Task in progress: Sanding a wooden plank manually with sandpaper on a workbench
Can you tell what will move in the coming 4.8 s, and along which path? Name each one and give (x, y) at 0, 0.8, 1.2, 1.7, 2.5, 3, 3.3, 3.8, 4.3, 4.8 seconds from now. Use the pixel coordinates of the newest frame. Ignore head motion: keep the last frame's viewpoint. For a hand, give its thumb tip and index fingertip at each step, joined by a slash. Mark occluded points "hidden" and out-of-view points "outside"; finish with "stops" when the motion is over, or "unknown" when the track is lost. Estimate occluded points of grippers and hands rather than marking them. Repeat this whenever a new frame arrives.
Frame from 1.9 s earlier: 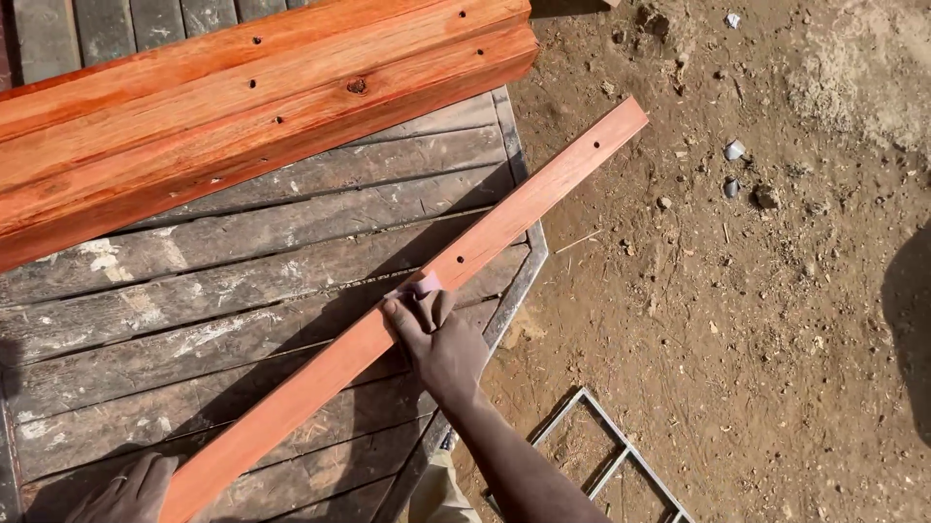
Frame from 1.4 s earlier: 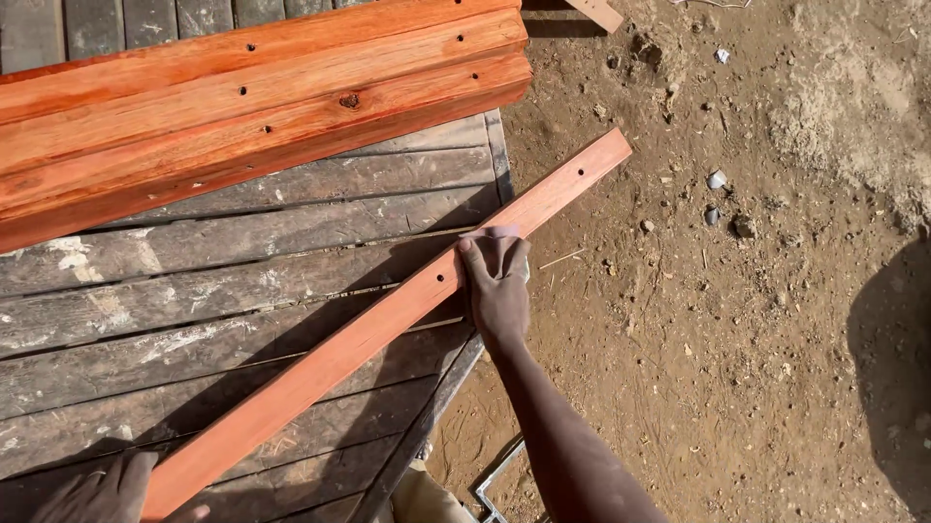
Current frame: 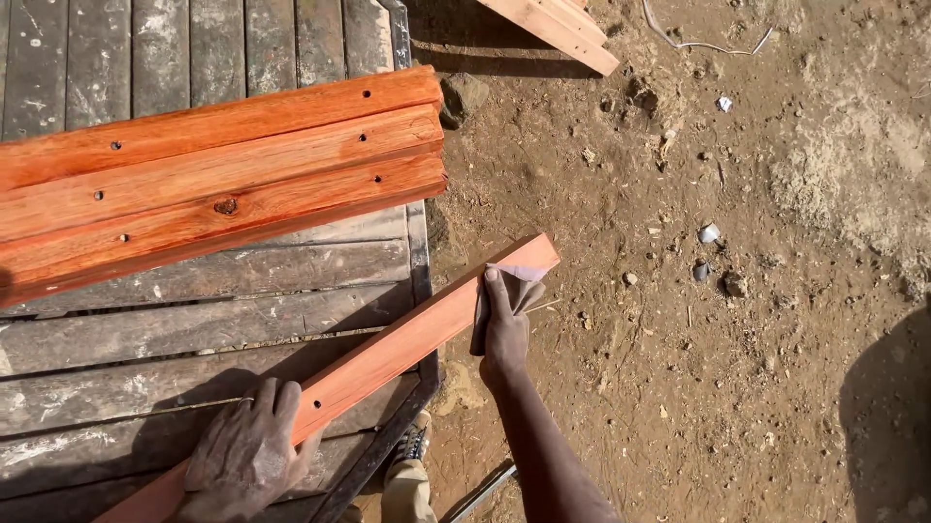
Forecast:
pale pinkish wooden plank: (356, 376) (354, 372) (355, 371) (355, 363) (360, 361) (355, 363) (360, 361) (357, 359) (346, 364) (181, 485)
folded sandpaper sheet: (512, 286) (560, 249) (566, 260) (533, 266) (560, 245) (505, 279) (512, 247) (534, 236) (543, 243) (335, 381)
left hand: (315, 439)/(292, 392) (317, 431)/(289, 395) (315, 432)/(291, 387) (322, 420)/(289, 394) (328, 418)/(293, 397) (320, 420)/(286, 400) (325, 421)/(291, 401) (321, 417)/(290, 382) (316, 422)/(282, 378) (310, 426)/(288, 384)
right hand: (490, 274)/(525, 284) (540, 263)/(540, 249) (556, 246)/(548, 245) (512, 260)/(530, 236) (549, 236)/(589, 246) (488, 274)/(498, 257) (509, 225)/(567, 227) (515, 204)/(518, 212) (527, 203)/(537, 217) (319, 437)/(330, 410)

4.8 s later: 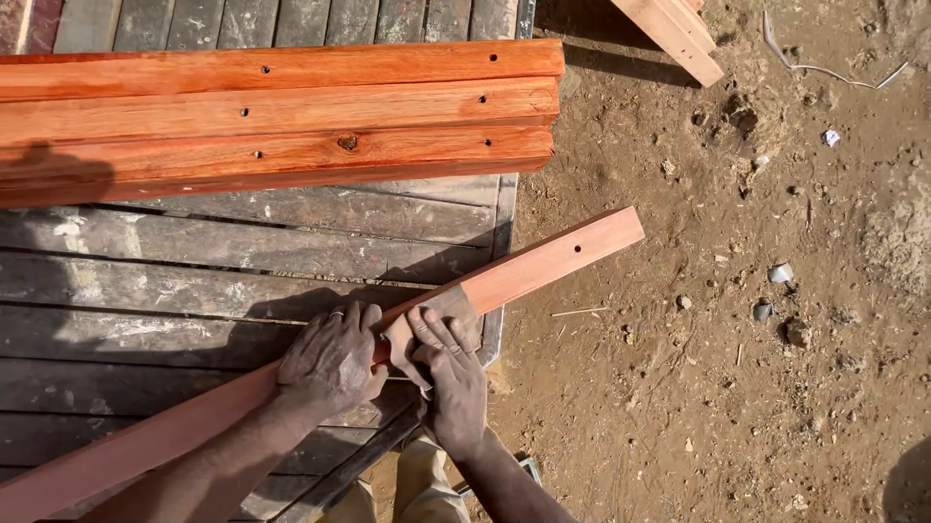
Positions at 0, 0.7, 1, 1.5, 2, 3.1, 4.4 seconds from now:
pale pinkish wooden plank: (262, 389) (0, 515) outside outside outside outside outside
folded sandpaper sheet: (429, 323) (368, 377) (357, 509) outside (159, 448) outside outside
left hand: (382, 365)/(368, 322) (181, 490)/(82, 435) outside outside outside outside outside
right hand: (410, 370)/(418, 349) (355, 420)/(338, 380) outside/(383, 491) outside (134, 408)/(111, 386) outside outside

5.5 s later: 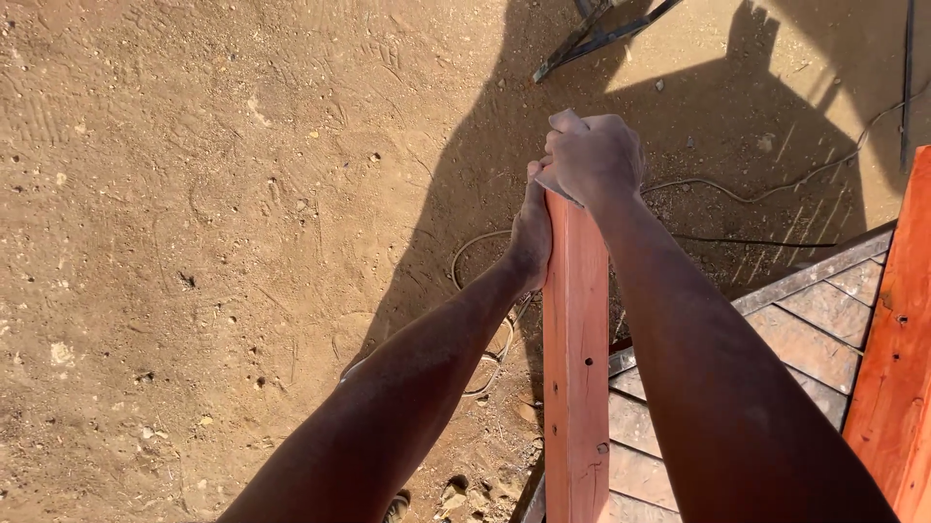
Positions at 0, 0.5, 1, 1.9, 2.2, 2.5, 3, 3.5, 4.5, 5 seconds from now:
pale pinkish wooden plank: (577, 370) (585, 367) (582, 380) (532, 454) outside outside outside outside outside outside
folded sandpaper sheet: (560, 160) (601, 185) (619, 176) outside outside outside outside outside outside outside
left hand: (550, 146)/(592, 180) (576, 153)/(611, 184) (556, 167)/(623, 198) (487, 192)/(520, 224) (419, 220)/(390, 240) (426, 333)/(384, 334) outside outside outside outside
right hand: (561, 136)/(561, 149) (566, 193)/(601, 153) (581, 160)/(618, 166) outside outside outside outside outside outside outside

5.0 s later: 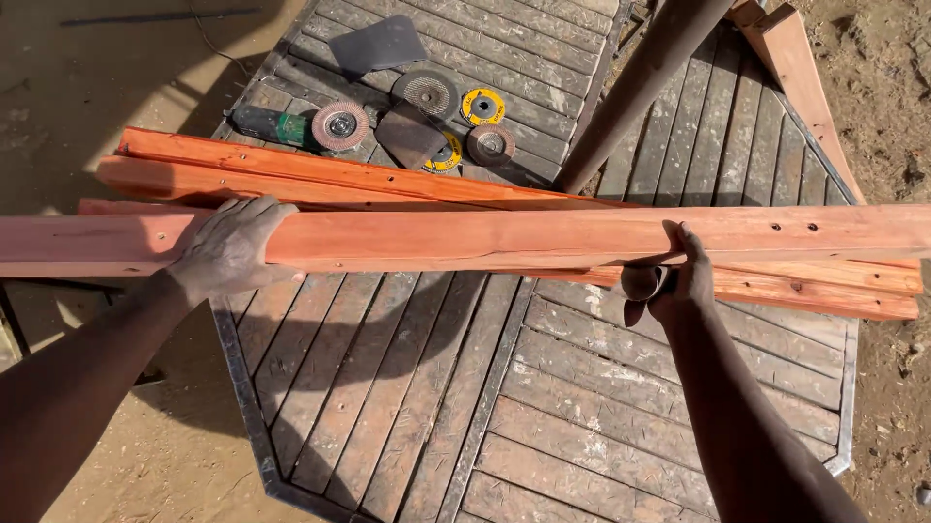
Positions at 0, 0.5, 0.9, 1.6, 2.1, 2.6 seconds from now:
pale pinkish wooden plank: (451, 240) (440, 206) (464, 199) stops
folded sandpaper sheet: (643, 285) (585, 262) (569, 272) (639, 345) (636, 455) outside
orange wooden plank with a knot: (538, 275) (538, 275) (434, 234) (480, 290) (532, 426) (541, 476)
left hand: (293, 279)/(296, 211) (307, 203)/(323, 159) (357, 251)/(345, 215) (358, 308)/(371, 282) (422, 448)/(424, 425) (502, 500)/(489, 457)
right hand: (681, 228)/(668, 222) (592, 199)/(603, 232) (559, 247)/(578, 248) (579, 318)/(585, 283) (632, 452)/(649, 413) outside

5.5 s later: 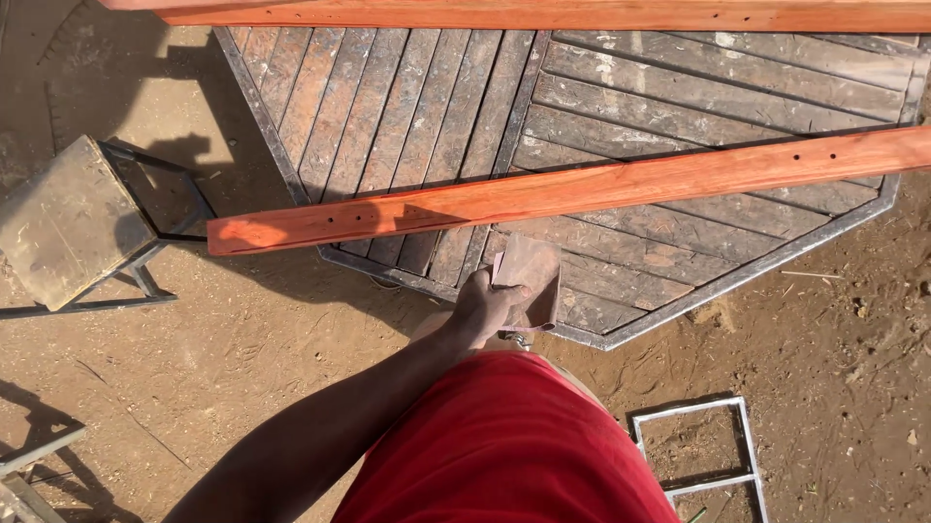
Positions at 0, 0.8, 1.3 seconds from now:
folded sandpaper sheet: (527, 279) (535, 277) (513, 261)
left hand: (535, 290)/(513, 274) (531, 289)/(506, 276) (511, 275)/(484, 289)

